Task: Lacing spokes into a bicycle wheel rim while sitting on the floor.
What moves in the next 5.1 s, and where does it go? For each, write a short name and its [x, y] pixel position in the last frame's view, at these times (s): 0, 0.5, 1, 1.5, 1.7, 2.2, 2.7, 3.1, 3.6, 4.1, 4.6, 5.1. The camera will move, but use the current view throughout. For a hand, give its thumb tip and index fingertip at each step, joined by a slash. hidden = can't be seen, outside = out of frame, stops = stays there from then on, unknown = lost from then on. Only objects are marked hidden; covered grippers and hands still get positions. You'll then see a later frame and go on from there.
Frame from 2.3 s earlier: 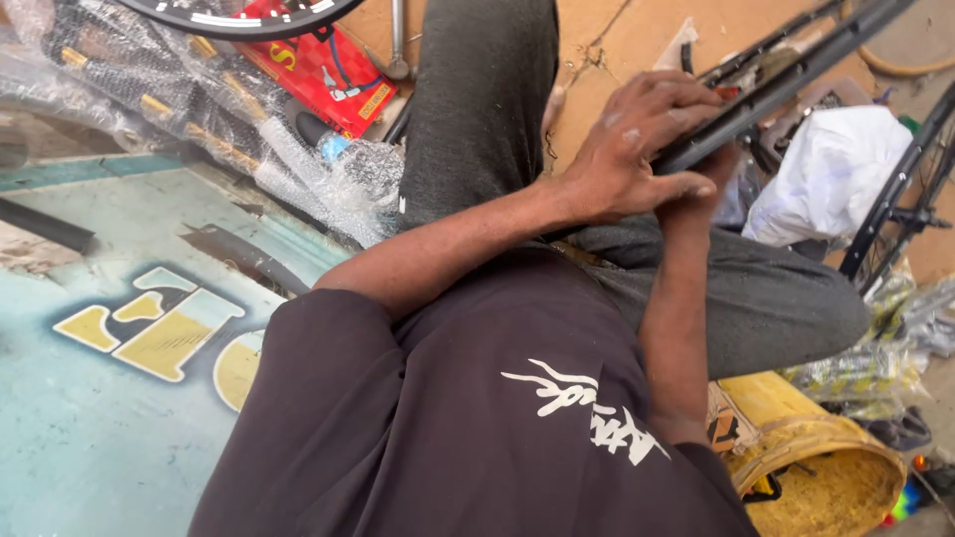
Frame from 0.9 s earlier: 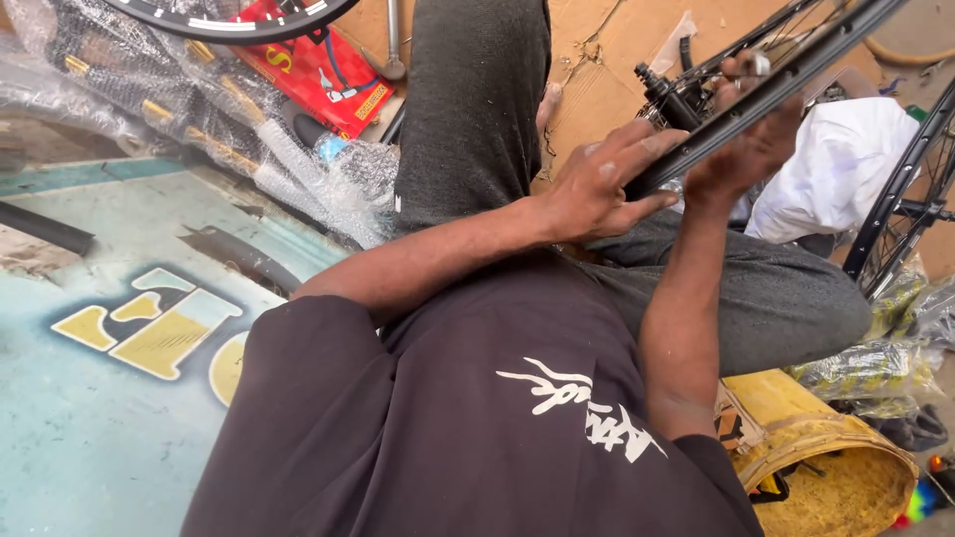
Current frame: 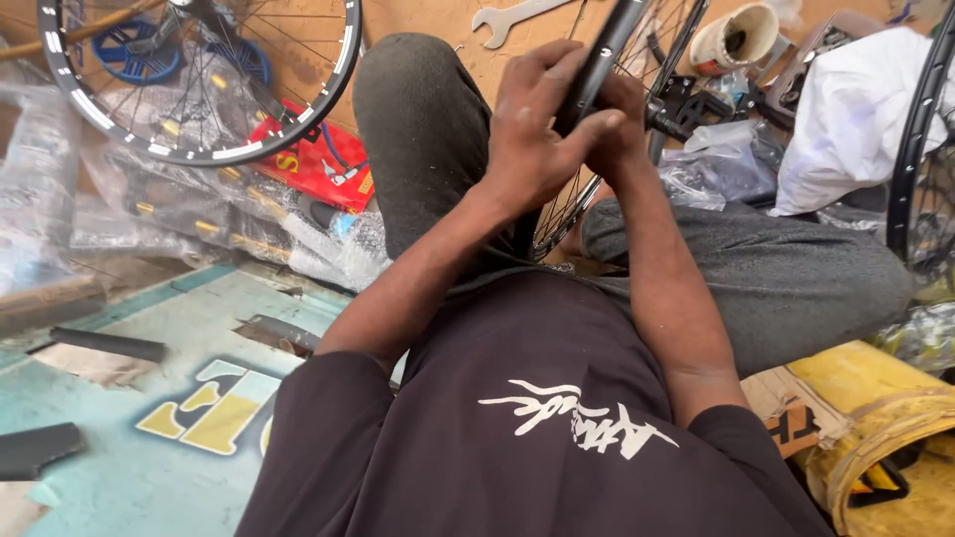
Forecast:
black spoked bicycle wheel: [619, 97] [631, 98] [626, 103] [625, 109] [656, 120] [643, 117] [608, 135] [614, 142] [647, 64] [638, 32] [644, 15] [650, 7]
left hand: [616, 121]/[584, 50] [615, 131]/[593, 62] [609, 125]/[588, 61] [613, 138]/[591, 69] [642, 131]/[627, 69] [596, 154]/[583, 123] [562, 157]/[549, 127] [570, 158]/[557, 121] [616, 122]/[590, 50] [623, 109]/[593, 31] stops
right hand: [571, 92]/[577, 101] [598, 105]/[583, 99] [565, 129]/[566, 84] [603, 138]/[602, 113] [566, 127]/[569, 103] [511, 148]/[507, 117] [494, 161]/[489, 140] [497, 153]/[494, 116] [549, 118]/[557, 93] [610, 70]/[617, 66] [674, 50]/[646, 42] [616, 65]/[623, 53]

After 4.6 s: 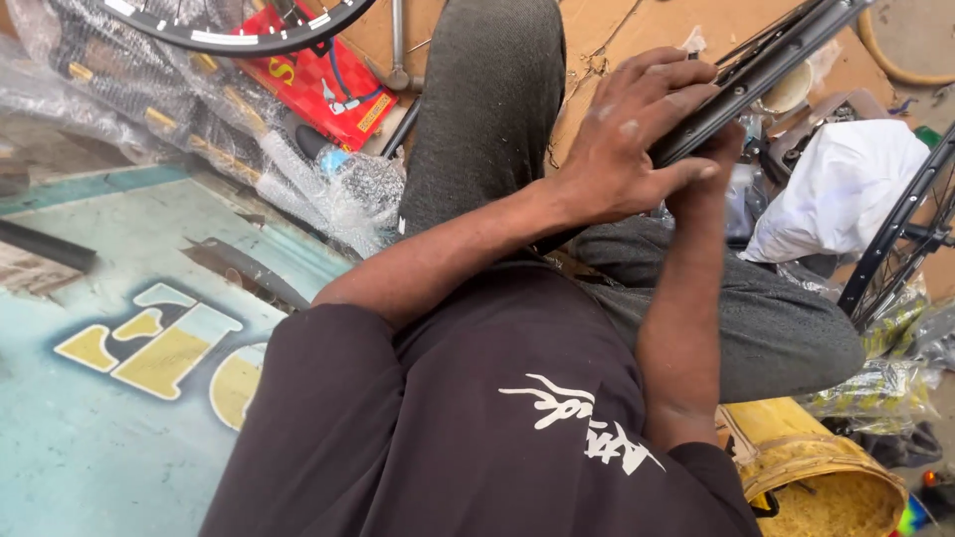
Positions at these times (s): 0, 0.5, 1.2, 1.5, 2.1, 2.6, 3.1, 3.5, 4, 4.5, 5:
black spoked bicycle wheel: [746, 90] [759, 86] [769, 82] [754, 91] [707, 121] [704, 129] [707, 124] [709, 107] [753, 98] [750, 99] [741, 116]
right hand: [743, 125]/[718, 104] [691, 120]/[694, 106] [711, 128]/[701, 106] [714, 142]/[690, 109] [712, 142]/[708, 94] [699, 139]/[694, 107] [696, 150]/[677, 110] [672, 113]/[685, 102] [732, 121]/[710, 92] [727, 165]/[744, 141] [721, 146]/[719, 118]

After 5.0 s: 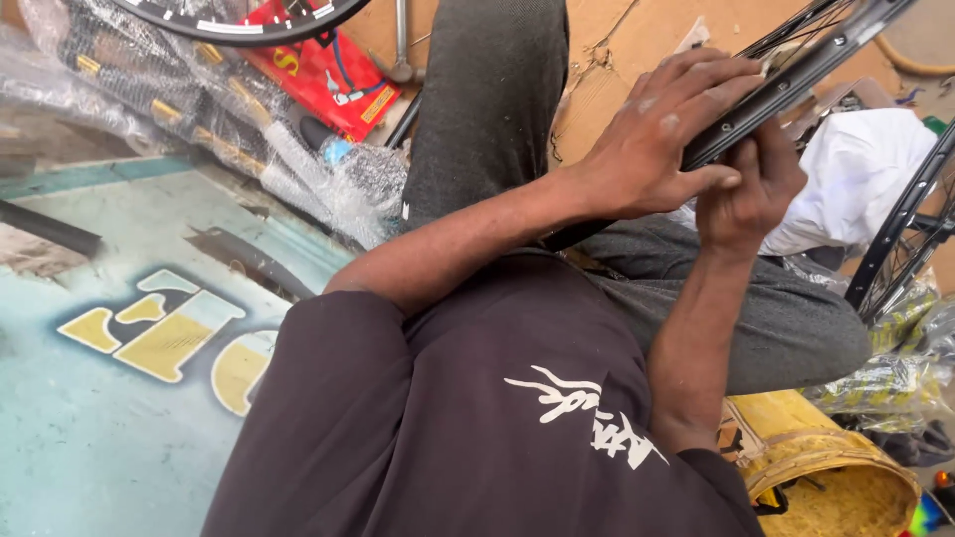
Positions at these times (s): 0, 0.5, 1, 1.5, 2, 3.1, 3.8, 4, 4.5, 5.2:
black spoked bicycle wheel: [764, 97] [725, 116] [755, 125] [753, 124] [766, 115] [780, 105] [794, 96] [781, 105] [806, 98] [793, 99]
left hand: [737, 180]/[760, 73] [732, 185]/[761, 85] [744, 185]/[774, 88] [747, 198]/[781, 103] [745, 193]/[775, 110] [749, 194]/[767, 100] [750, 186]/[763, 94] [747, 183]/[754, 96] [750, 200]/[764, 114] [746, 196]/[761, 114]
right hand: [740, 129]/[739, 101] [696, 121]/[710, 120] [724, 149]/[742, 112] [750, 123]/[749, 113] [711, 127]/[724, 123] [747, 115]/[783, 97] [756, 139]/[794, 95] [739, 154]/[742, 132] [750, 164]/[758, 158] [732, 142]/[745, 125]

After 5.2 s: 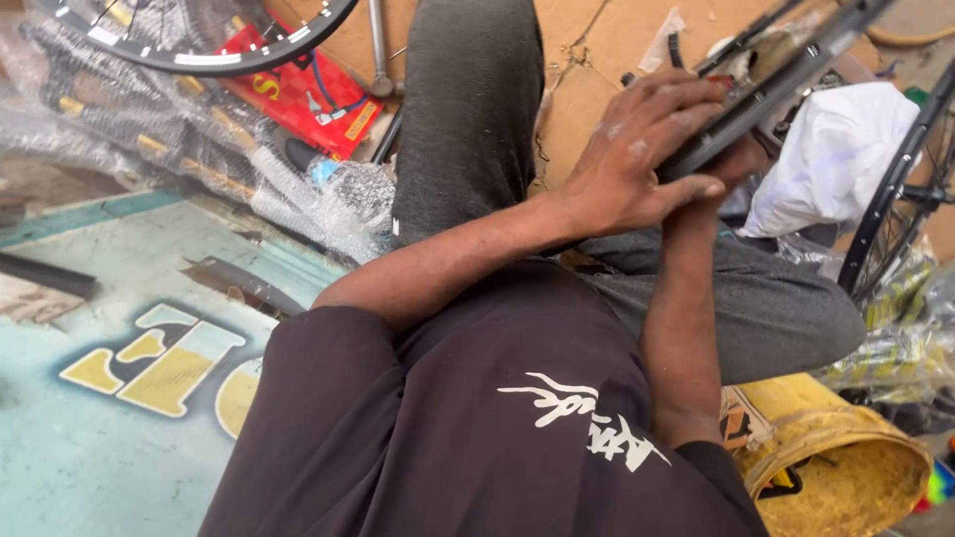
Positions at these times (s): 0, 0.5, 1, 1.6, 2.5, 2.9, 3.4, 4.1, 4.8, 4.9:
black spoked bicycle wheel: [758, 92] [776, 98] [773, 64] [706, 113] [740, 135] [731, 104] [699, 118] [678, 108] [683, 112] [668, 115]
left hand: [717, 193]/[722, 111] [719, 206]/[724, 121] [712, 185]/[722, 97] [678, 186]/[690, 110] [701, 212]/[712, 136] [696, 192]/[713, 109] [690, 152]/[706, 84] [673, 140]/[678, 71] [657, 111]/[672, 84] [642, 97]/[663, 80]
right hand: [707, 138]/[719, 120] [721, 143]/[731, 100] [731, 107]/[724, 68] [656, 129]/[672, 103] [708, 199]/[708, 155] [704, 156]/[703, 142] [658, 128]/[653, 102] [593, 109]/[593, 84] [618, 104]/[634, 77] [592, 85]/[602, 64]

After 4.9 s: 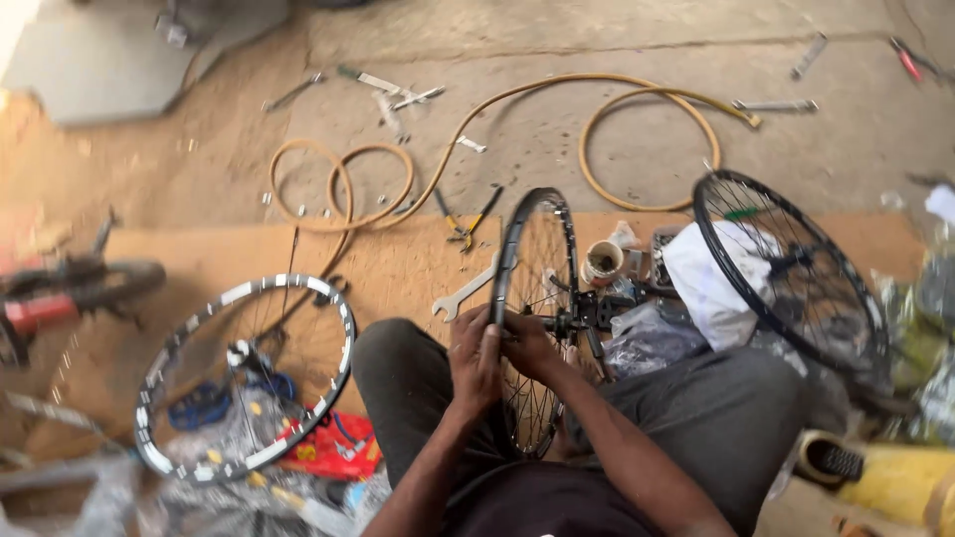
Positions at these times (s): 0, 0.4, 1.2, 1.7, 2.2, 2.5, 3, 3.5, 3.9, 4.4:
black spoked bicycle wheel: [537, 316] [548, 317] [556, 320] [564, 321] [552, 298] [524, 290] [483, 285] [474, 270] [480, 275] [469, 268]
left hand: [492, 329]/[500, 312] [479, 322]/[487, 309] [476, 326]/[480, 318] [479, 328]/[483, 317] [498, 324]/[500, 308] [508, 322]/[471, 290] [502, 328]/[463, 293] [494, 326]/[457, 288] stops
right hand: [492, 332]/[492, 318] [492, 320]/[483, 313] [494, 342]/[491, 316] [511, 332]/[498, 325] [508, 345]/[501, 322] [500, 320]/[489, 311] [485, 310]/[480, 301] [479, 305]/[479, 298] [497, 313]/[494, 302] [481, 297]/[482, 291]

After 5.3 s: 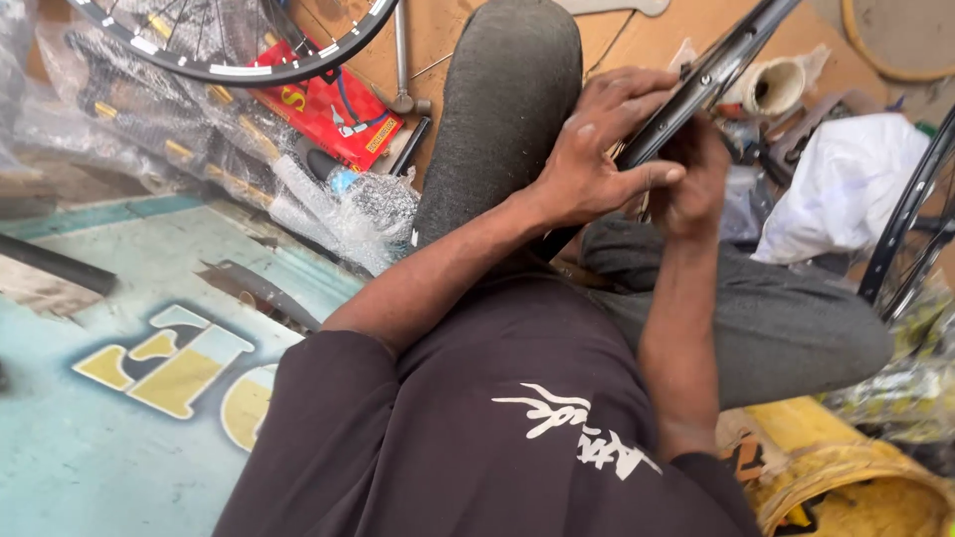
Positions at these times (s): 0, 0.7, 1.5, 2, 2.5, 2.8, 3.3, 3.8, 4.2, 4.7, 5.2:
black spoked bicycle wheel: [689, 101] [698, 95] [725, 74] [717, 63] [735, 74] [730, 68] [739, 64] [732, 68] [713, 89] [691, 109] [661, 150]
left hand: [678, 182]/[675, 95] [678, 188]/[675, 97] [695, 186]/[692, 97] [685, 181]/[675, 92] [685, 181]/[677, 96] [692, 181]/[684, 96] [691, 187]/[686, 95] [692, 191]/[685, 103] [651, 191]/[653, 114] [688, 178]/[688, 82] unknown
right hand: [672, 143]/[672, 94] [666, 127]/[685, 108] [692, 131]/[684, 81] [703, 113]/[676, 88] [716, 120]/[697, 101] [676, 144]/[687, 119] [667, 135]/[675, 101] [675, 153]/[672, 132] [692, 147]/[707, 125] [687, 130]/[682, 104] [638, 145]/[647, 132]

